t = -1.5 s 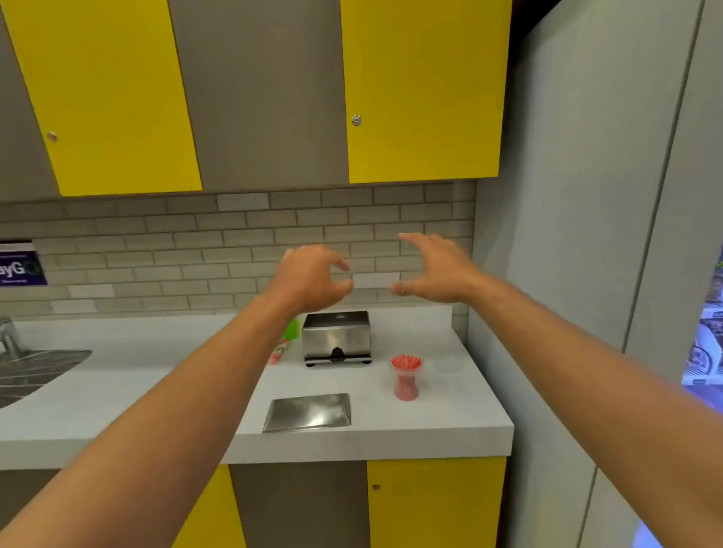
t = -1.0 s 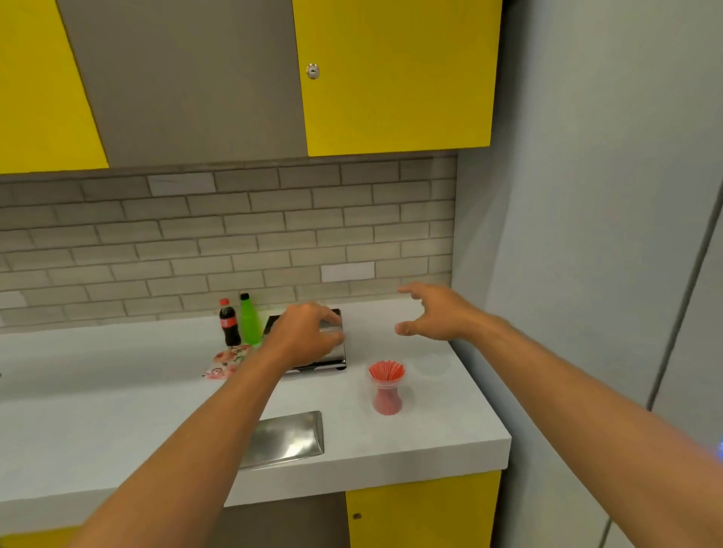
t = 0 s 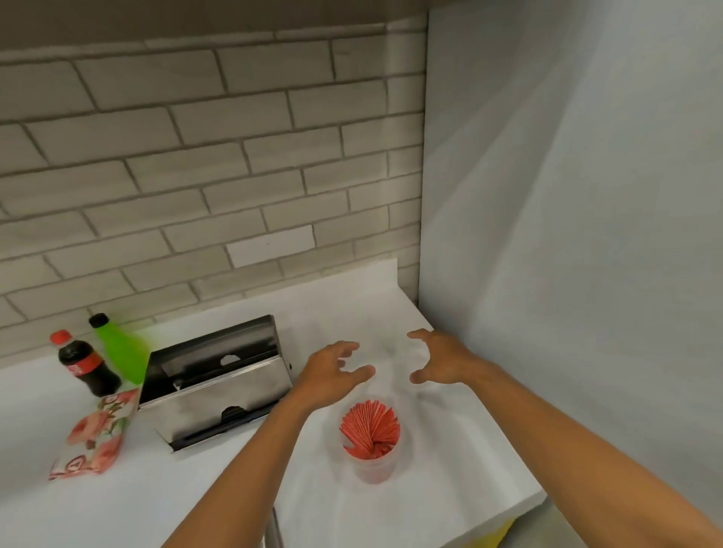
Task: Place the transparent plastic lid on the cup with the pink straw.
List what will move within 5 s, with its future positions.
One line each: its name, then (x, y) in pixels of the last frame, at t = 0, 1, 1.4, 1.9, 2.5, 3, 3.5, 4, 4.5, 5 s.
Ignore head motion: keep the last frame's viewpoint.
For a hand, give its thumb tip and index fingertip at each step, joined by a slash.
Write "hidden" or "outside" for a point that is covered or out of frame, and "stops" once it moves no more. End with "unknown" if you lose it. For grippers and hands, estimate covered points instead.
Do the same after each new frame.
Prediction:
transparent plastic lid: (394, 353) (394, 355) (383, 358) (371, 413) (367, 419) stops
left hand: (374, 367)/(359, 344) (387, 361)/(376, 346) (361, 379)/(350, 366) (392, 501)/(365, 411) (401, 471)/(357, 424) (398, 471)/(355, 423) (401, 470)/(356, 421) (401, 471)/(357, 421) (398, 469)/(355, 421) (399, 471)/(360, 426)
right hand: (408, 382)/(409, 333) (403, 379)/(395, 327) (385, 395)/(371, 331) (376, 464)/(354, 384) (373, 468)/(342, 396) (383, 471)/(342, 400) (388, 469)/(341, 405) (395, 470)/(334, 403) (371, 478)/(345, 392) (349, 477)/(360, 400)

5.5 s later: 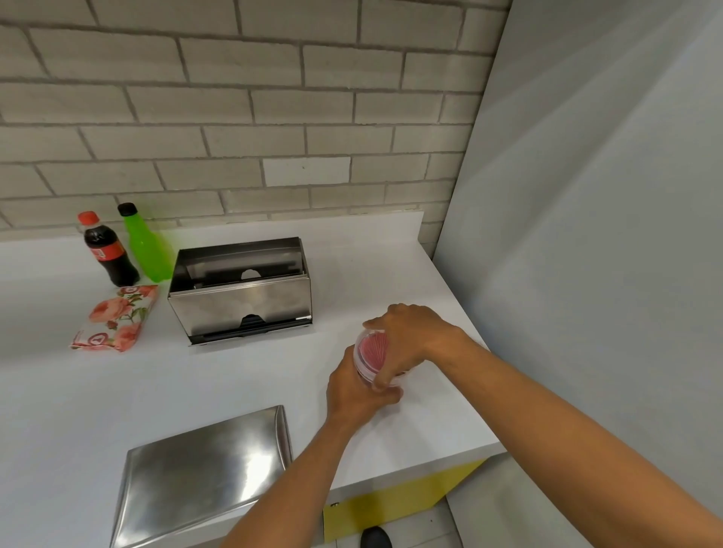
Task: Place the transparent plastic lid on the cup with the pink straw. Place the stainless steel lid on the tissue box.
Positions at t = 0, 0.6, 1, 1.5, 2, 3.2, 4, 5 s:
stainless steel lid: (202, 476) (202, 476) (202, 476) (202, 476) (204, 488) (213, 385) (241, 261) (241, 258)
left hand: (406, 393)/(370, 350) (407, 389)/(366, 349) (394, 405)/(347, 344) (166, 450)/(140, 426) (135, 515)/(120, 528) (137, 421)/(139, 409) (194, 264)/(175, 267) (192, 267)/(176, 283)
right hand: (377, 392)/(362, 321) (384, 393)/(362, 325) (367, 394)/(347, 314) (257, 478)/(241, 387) (263, 526)/(229, 422) (279, 373)/(284, 352) (293, 265)/(308, 253) (291, 256)/(295, 252)

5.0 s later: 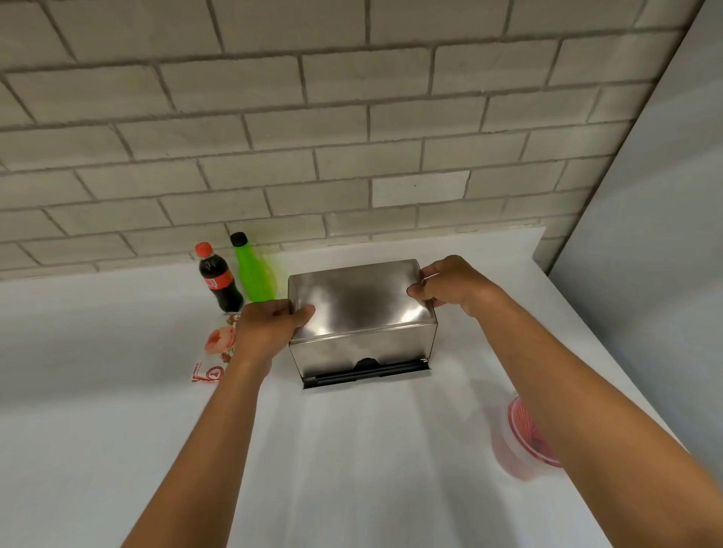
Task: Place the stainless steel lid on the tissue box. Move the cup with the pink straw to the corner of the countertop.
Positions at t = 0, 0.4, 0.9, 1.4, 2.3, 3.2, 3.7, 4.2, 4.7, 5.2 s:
transparent plastic lid: (528, 429) (528, 429) (528, 429) (528, 429) (550, 426) (525, 297) (507, 263) (501, 250) stops
clear cup of pink straws: (522, 442) (522, 442) (522, 442) (522, 442) (538, 437) (518, 311) (502, 277) (495, 264) stops
left hand: (311, 309)/(292, 324) (311, 310)/(296, 329) (310, 308)/(294, 331) (401, 323)/(381, 273) (546, 472)/(524, 388) (521, 329)/(510, 278) (507, 289)/(492, 248) (501, 274)/(485, 238) (506, 281)/(465, 243) (503, 267)/(448, 223)
right hand: (413, 295)/(418, 290) (411, 294)/(419, 294) (412, 293)/(425, 297) (497, 353)/(501, 318) (556, 466)/(580, 408) (539, 319)/(535, 282) (518, 275)/(515, 248) (509, 264)/(506, 238) (508, 260)/(513, 237) (520, 231)/(532, 197)

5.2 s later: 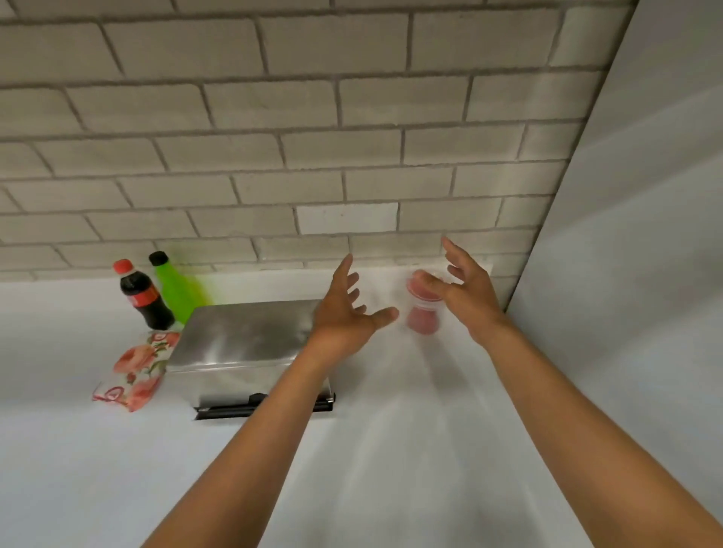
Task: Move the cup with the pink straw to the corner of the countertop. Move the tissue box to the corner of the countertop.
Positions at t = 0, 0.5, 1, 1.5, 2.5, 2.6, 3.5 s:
stainless steel lid: (249, 334) (249, 334) (247, 335) (259, 327) (294, 289) (295, 286) (299, 279)
stainless steel tissue box: (249, 373) (249, 373) (249, 376) (261, 367) (296, 325) (297, 322) (301, 315)
left hand: (396, 309)/(350, 257) (245, 362)/(196, 293) (224, 403)/(185, 311) (241, 385)/(203, 304) (278, 340)/(248, 268) (280, 337)/(250, 266) (283, 331)/(255, 259)
right hand: (417, 271)/(442, 235) (278, 379)/(300, 296) (266, 398)/(297, 304) (286, 379)/(309, 300) (320, 337)/(338, 269) (322, 334)/(339, 267) (325, 329)/(340, 260)

